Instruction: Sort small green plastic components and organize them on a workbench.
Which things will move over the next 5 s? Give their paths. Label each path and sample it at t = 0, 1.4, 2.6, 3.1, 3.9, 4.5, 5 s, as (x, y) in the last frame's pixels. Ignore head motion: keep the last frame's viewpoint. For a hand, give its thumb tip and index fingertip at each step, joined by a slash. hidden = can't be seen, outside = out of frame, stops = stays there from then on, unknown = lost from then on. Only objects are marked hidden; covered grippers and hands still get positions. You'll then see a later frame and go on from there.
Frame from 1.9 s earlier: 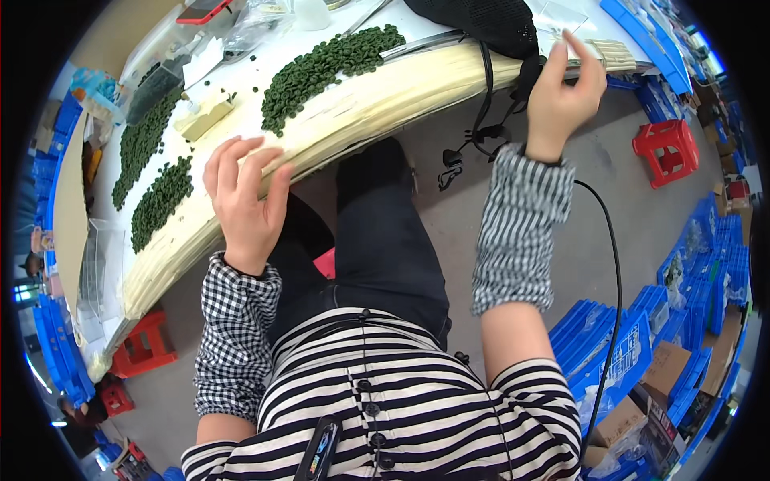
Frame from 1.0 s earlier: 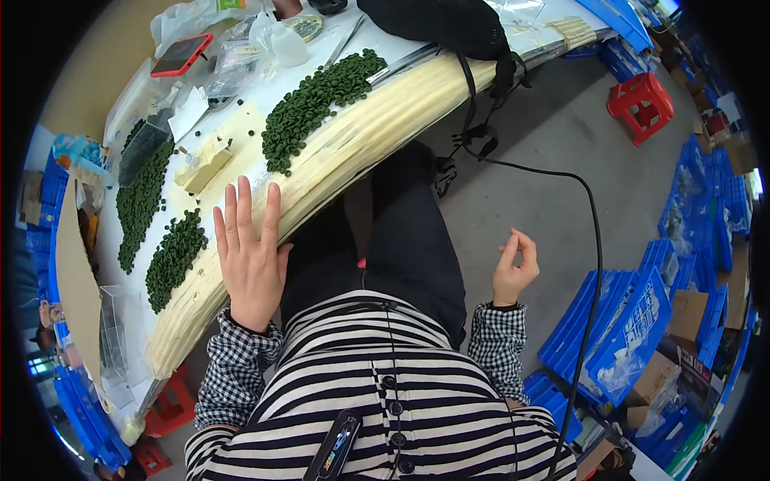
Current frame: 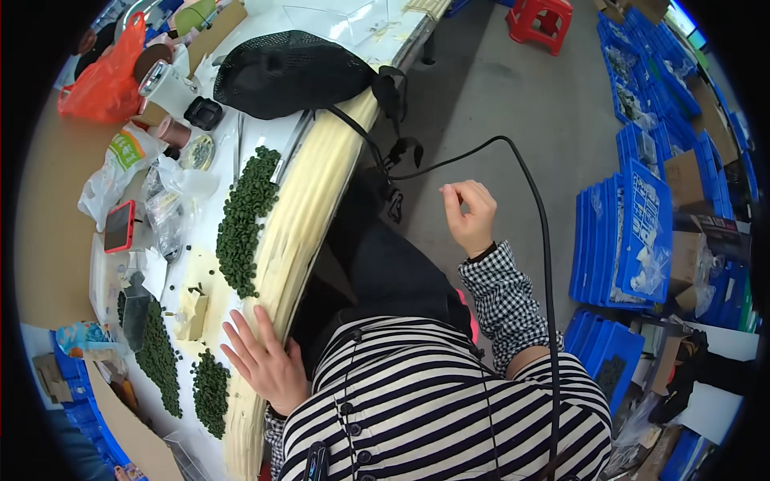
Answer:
left hand: (286, 343)/(256, 307) (284, 340)/(253, 311) (295, 362)/(272, 325) (277, 360)/(249, 324) unknown
right hand: (446, 187)/(449, 194) (445, 220)/(448, 225) (456, 268)/(461, 268) (444, 234)/(447, 239) (419, 262)/(425, 253) (422, 255)/(423, 251) (426, 248)/(427, 250)

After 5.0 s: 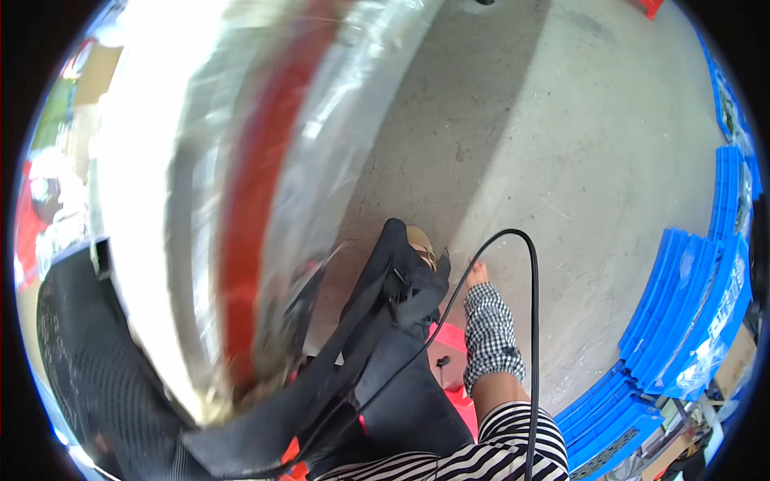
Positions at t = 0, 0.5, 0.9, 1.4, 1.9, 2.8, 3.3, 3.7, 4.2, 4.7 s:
right hand: (467, 263)/(468, 262) (503, 316)/(496, 295) outside (201, 451)/(183, 442) (223, 461)/(191, 455) outside outside outside/(164, 479) (186, 437)/(155, 397) (195, 430)/(160, 391)

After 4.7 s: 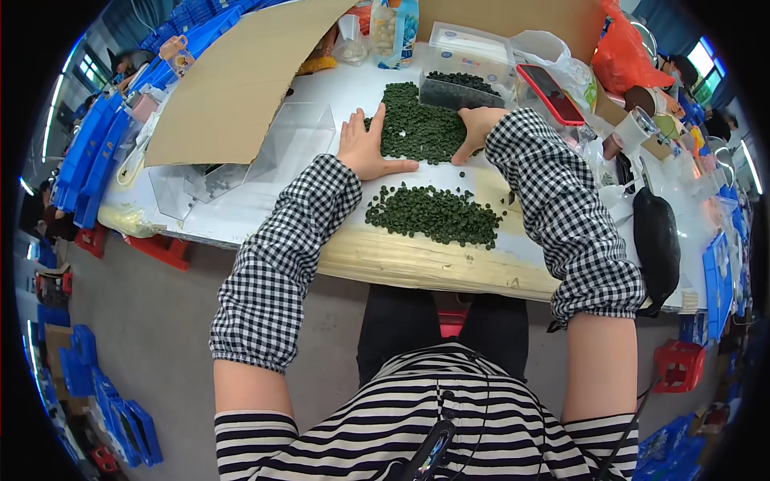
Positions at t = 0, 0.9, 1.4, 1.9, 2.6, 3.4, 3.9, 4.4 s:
handful of small green components: (421, 132) (421, 113) (422, 100) (402, 83) (292, 118) (307, 119) stops
left hand: (412, 170)/(379, 108) (432, 132)/(425, 95) (433, 125)/(424, 95) (416, 109)/(405, 85) (320, 135)/(304, 116) (296, 115)/(301, 134) (248, 105)/(282, 123) (297, 193)/(274, 171)
right hand: (458, 168)/(468, 118) (429, 121)/(418, 109) (430, 111)/(424, 105) (411, 92)/(403, 88) (309, 124)/(301, 119) (304, 114)/(304, 115) (374, 114)/(373, 112) (353, 175)/(327, 178)

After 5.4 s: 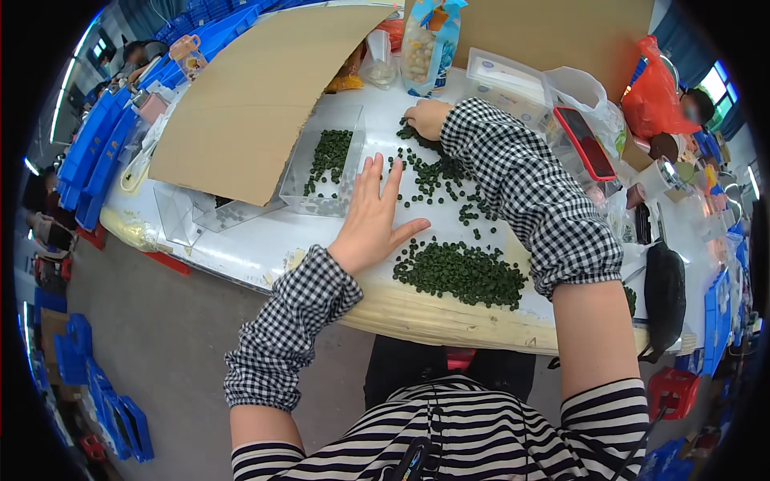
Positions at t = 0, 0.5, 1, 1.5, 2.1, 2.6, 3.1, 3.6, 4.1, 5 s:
clear plastic bin of dark green components: (497, 127) (497, 127) (497, 127) (497, 127) (499, 132) (504, 136) (517, 143) stops
handful of small green components: hidden (450, 163) (466, 170) (473, 171) stops
left hand: (423, 223)/(397, 161) (444, 210)/(415, 130) (460, 202)/(438, 135) (460, 189)/(438, 134) (460, 188)/(437, 134) (458, 186)/(436, 133) (457, 185)/(435, 135) (460, 185)/(438, 134) (447, 155)/(435, 133) (448, 156)/(425, 125)
right hand: (407, 126)/(407, 123) (518, 220)/(509, 163) (492, 208)/(494, 155) (527, 206)/(523, 175) (546, 174)/(540, 175) (557, 174)/(552, 167) (554, 227)/(555, 219) (540, 218)/(536, 215) (482, 234)/(471, 219) (484, 209)/(482, 197)

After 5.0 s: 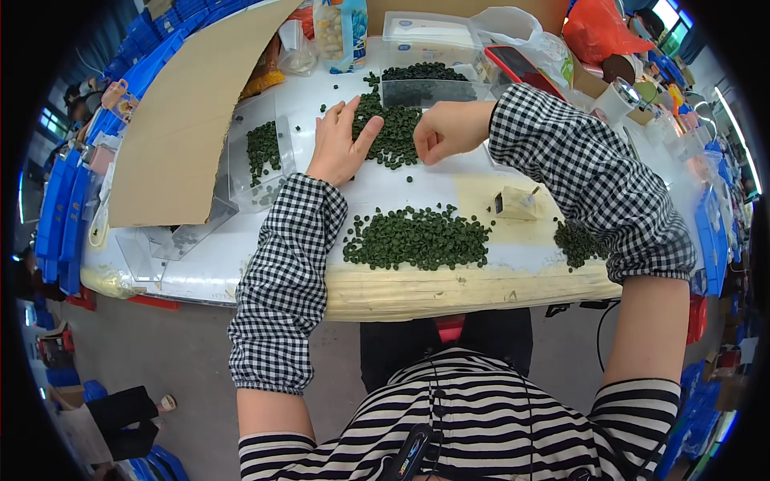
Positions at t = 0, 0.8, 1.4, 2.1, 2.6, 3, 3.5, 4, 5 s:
handful of small green components: (395, 133) (393, 134) (376, 123) (377, 106) (366, 101) (265, 82) (258, 124) hidden hidden
left hand: (380, 123)/(354, 99) (412, 183)/(375, 102) (400, 144)/(373, 96) (399, 124)/(374, 96) (389, 114)/(364, 90) (296, 92)/(275, 72) (282, 118)/(257, 102) (269, 103)/(265, 116) (400, 179)/(354, 105)
right hand: (431, 168)/(427, 156) (415, 165)/(407, 109) (387, 138)/(379, 125) (389, 118)/(379, 110) (380, 108)/(368, 102) (283, 88)/(272, 81) (262, 118)/(257, 112) (334, 68)/(347, 73) (412, 129)/(410, 118)

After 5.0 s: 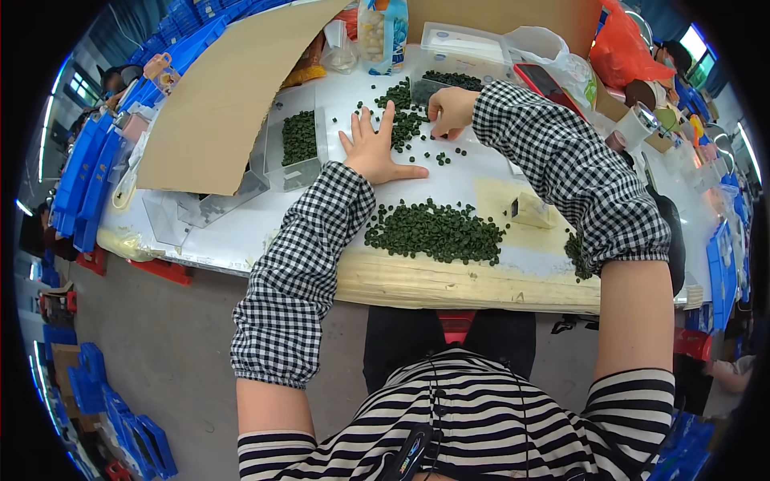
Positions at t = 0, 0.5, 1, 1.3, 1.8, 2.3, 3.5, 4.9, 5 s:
clear plastic bin of dark green components: (443, 87) (452, 93) (465, 98) (469, 87) (469, 87) (469, 87) (469, 87) hidden hidden
handful of small green components: hidden hidden hidden (410, 123) (410, 123) (410, 123) (406, 124) (323, 59) (299, 75)
left hand: (424, 178)/(388, 105) (399, 87)/(401, 83) (419, 91)/(418, 91) (404, 105)/(408, 105) (386, 93)/(381, 91) (410, 154)/(371, 95) (426, 144)/(404, 107) (343, 63)/(317, 58) (318, 75)/(296, 68)
right hand: (439, 134)/(439, 123) (462, 95)/(463, 89) (452, 90)/(458, 83) (450, 111)/(441, 106) (414, 105)/(399, 101) (461, 158)/(444, 105) (419, 139)/(406, 122) (326, 64)/(311, 71) (306, 79)/(292, 84)

